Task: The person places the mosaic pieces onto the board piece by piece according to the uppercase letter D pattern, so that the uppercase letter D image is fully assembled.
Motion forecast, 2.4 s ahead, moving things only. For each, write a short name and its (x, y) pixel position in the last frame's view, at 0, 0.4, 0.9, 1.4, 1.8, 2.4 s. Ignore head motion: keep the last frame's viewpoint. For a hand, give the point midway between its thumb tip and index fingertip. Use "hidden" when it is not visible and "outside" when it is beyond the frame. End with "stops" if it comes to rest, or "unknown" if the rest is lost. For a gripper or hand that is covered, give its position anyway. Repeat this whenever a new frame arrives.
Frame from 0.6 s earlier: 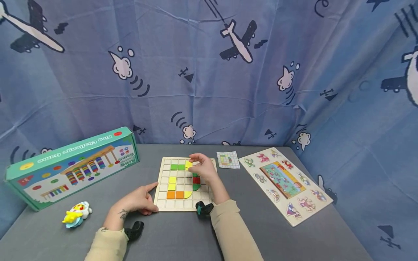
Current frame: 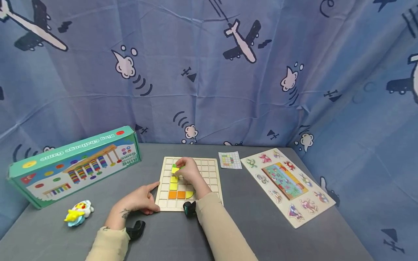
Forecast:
right hand: (183, 169) (183, 171) (187, 169) (198, 167) (228, 189) (230, 194)

